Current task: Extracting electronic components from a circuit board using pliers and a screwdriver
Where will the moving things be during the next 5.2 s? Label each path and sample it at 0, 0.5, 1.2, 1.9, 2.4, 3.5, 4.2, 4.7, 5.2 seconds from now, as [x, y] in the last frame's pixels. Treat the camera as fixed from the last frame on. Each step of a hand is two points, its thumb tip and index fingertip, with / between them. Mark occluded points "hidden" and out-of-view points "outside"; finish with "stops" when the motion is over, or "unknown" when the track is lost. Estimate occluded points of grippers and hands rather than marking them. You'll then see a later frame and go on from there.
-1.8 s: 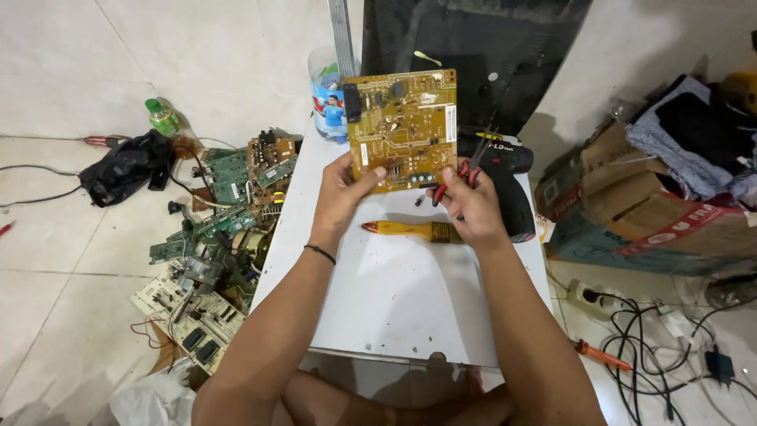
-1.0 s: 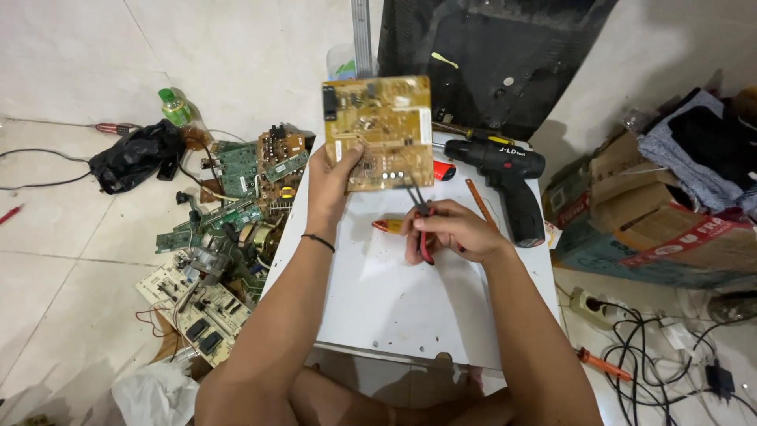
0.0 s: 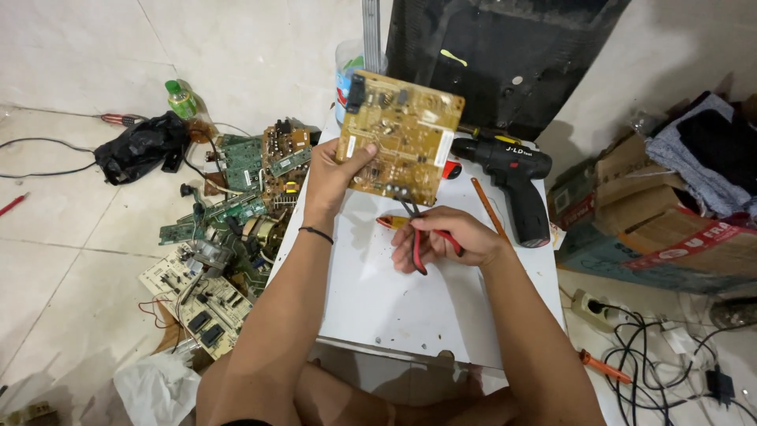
yellow-brown circuit board: [399, 137] [393, 126] [385, 124] [400, 134] [403, 138] [400, 137] [407, 139] [412, 137] [402, 133]
red-handled needle-nose pliers: [421, 224] [421, 210] [426, 209] [433, 191] [428, 186] [443, 184] [457, 181] [468, 180] [455, 177]
left hand: [377, 148]/[368, 155] [378, 142]/[369, 149] [371, 138]/[362, 149] [382, 148]/[378, 153] [385, 150]/[383, 148] [381, 151]/[378, 150] [387, 153]/[385, 150] [396, 157]/[396, 153] [382, 149]/[381, 147]
right hand: [417, 220]/[402, 239] [424, 195]/[403, 218] [418, 191]/[413, 229] [410, 194]/[423, 193] [417, 195]/[427, 176] [418, 190]/[434, 179] [434, 178]/[440, 159] [452, 167]/[451, 156] [434, 179]/[440, 157]

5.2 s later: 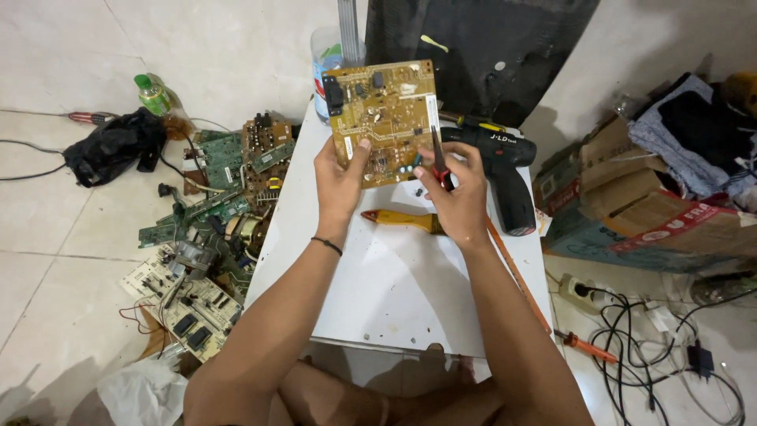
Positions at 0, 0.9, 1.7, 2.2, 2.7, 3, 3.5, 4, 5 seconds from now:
yellow-brown circuit board: [383, 123] [388, 128] [385, 126] [389, 128] [339, 97] [344, 102] [356, 107] [372, 111] [365, 111]
red-handled needle-nose pliers: [440, 167] [431, 170] [438, 169] [432, 172] [430, 178] [412, 194] stops
left hand: [364, 140]/[363, 139] [366, 145]/[367, 140] [366, 141]/[365, 138] [370, 141]/[367, 139] [330, 124]/[326, 125] [329, 127]/[328, 129] [339, 129]/[336, 130] [357, 132]/[353, 135] [353, 131]/[346, 129]
right hand: [418, 170]/[423, 147] [413, 179]/[424, 169] [420, 174]/[422, 166] [416, 178]/[417, 169] [425, 172]/[412, 162] [408, 188]/[392, 194] [407, 186]/[393, 196] [411, 179]/[397, 193] [406, 176]/[392, 192]

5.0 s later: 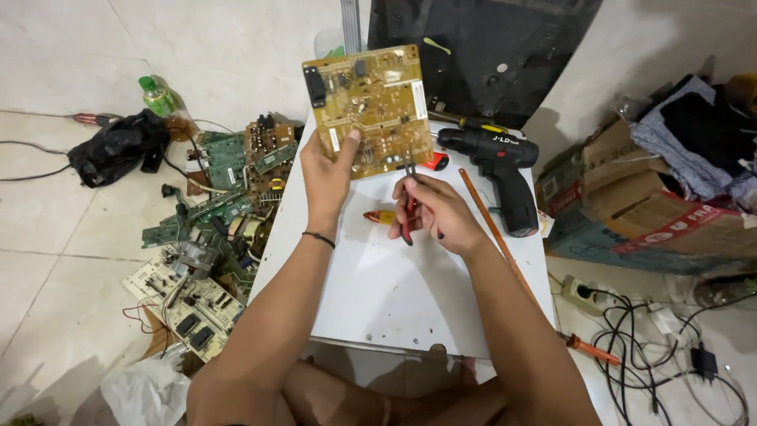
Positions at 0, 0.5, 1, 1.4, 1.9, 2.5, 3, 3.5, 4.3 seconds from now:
yellow-brown circuit board: [368, 112] [356, 108] [355, 106] [388, 122] [367, 112] [370, 115] [361, 111] [357, 110] [368, 108]
left hand: [355, 133]/[348, 130] [350, 127]/[343, 129] [345, 131]/[340, 132] [380, 143]/[371, 139] [357, 134]/[351, 132] [361, 137]/[354, 137] [349, 133]/[342, 135] [346, 131]/[341, 133] [364, 136]/[354, 132]

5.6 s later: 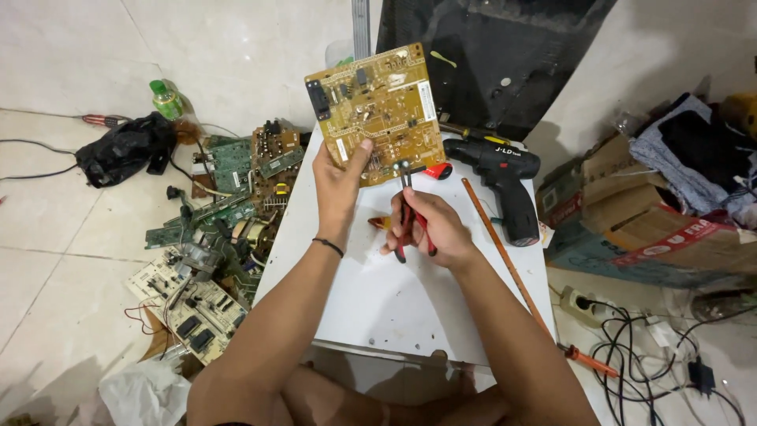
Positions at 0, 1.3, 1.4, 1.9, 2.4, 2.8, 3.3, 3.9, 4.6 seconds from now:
yellow-brown circuit board: [375, 115] [380, 118] [382, 123] [360, 117] [372, 119] [378, 119] [377, 119] [386, 123] [388, 120]
left hand: [369, 138]/[358, 137] [375, 142]/[363, 137] [372, 142]/[363, 141] [350, 137]/[344, 137] [365, 141]/[355, 139] [373, 143]/[363, 137] [364, 144]/[357, 140] [381, 149]/[368, 140] [400, 166]/[369, 140]
right hand: [409, 187]/[394, 208] [411, 188]/[401, 212] [409, 190]/[397, 202] [408, 199]/[392, 196] [411, 186]/[387, 184] [412, 183]/[390, 186] [414, 191]/[393, 197] [415, 187]/[402, 213] [407, 185]/[411, 219]

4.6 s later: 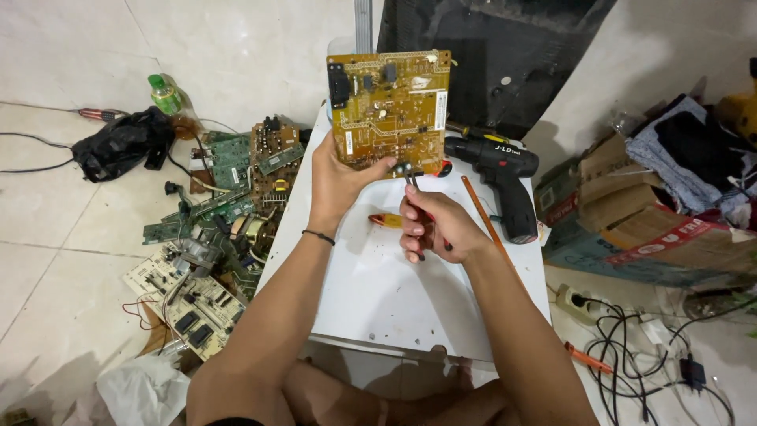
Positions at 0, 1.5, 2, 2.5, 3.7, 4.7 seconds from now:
yellow-brown circuit board: [389, 115] [373, 118] [373, 115] [371, 113] [364, 105] [353, 97]
red-handled needle-nose pliers: [415, 200] [416, 206] [413, 205] [417, 204] [414, 198] [402, 192]
left hand: [401, 162]/[370, 135] [392, 149]/[357, 128] [391, 150]/[360, 130] [381, 149]/[352, 134] [379, 143]/[350, 128] [361, 141]/[333, 127]
right hand: [408, 180]/[411, 215] [412, 197]/[397, 206] [409, 193]/[392, 199] [421, 190]/[398, 193] [409, 190]/[395, 196] [400, 212]/[407, 210]

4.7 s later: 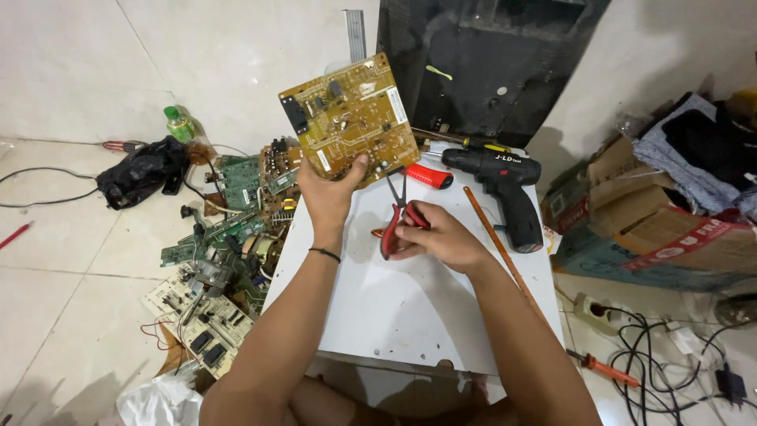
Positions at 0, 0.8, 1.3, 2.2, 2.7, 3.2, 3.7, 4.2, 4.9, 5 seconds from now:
yellow-brown circuit board: [349, 122] [348, 125] [366, 132] [371, 135] [375, 134] [376, 128] [374, 129] [370, 136] [373, 142] [375, 144]
left hand: [358, 163]/[332, 151] [361, 161]/[333, 150] [378, 168]/[350, 155] [381, 172]/[355, 161] [394, 181]/[361, 157] [396, 179]/[361, 156] [389, 178]/[358, 162] [358, 152]/[355, 165] [356, 151]/[346, 176] [357, 154]/[349, 177]
right hand: [398, 229]/[406, 227] [395, 232]/[402, 232] [398, 223]/[398, 225] [395, 211]/[387, 226] [397, 207]/[400, 232] [398, 202]/[403, 229] [397, 209]/[404, 235] [396, 228]/[404, 252] [399, 229]/[417, 249] [400, 229]/[420, 249]

